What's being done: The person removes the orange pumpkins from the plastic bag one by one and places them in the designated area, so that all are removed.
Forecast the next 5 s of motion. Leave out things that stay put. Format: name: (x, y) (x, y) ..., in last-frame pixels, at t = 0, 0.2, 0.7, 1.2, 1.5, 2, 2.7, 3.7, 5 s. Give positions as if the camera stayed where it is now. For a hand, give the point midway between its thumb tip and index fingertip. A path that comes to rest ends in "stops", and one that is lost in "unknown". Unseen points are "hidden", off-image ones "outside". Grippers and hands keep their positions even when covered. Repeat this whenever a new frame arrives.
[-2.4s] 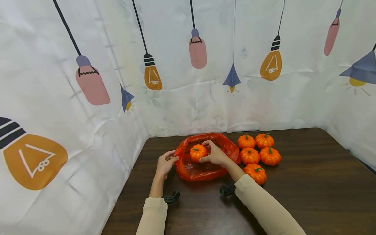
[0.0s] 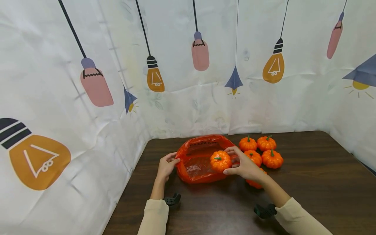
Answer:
small orange pumpkin: (220, 161) (224, 162) (232, 163) (240, 162) (247, 162) (261, 163) (275, 165) (280, 172) (280, 176)
right hand: (219, 162) (223, 163) (231, 164) (241, 163) (248, 163) (263, 163) (278, 166) (282, 173) (281, 176)

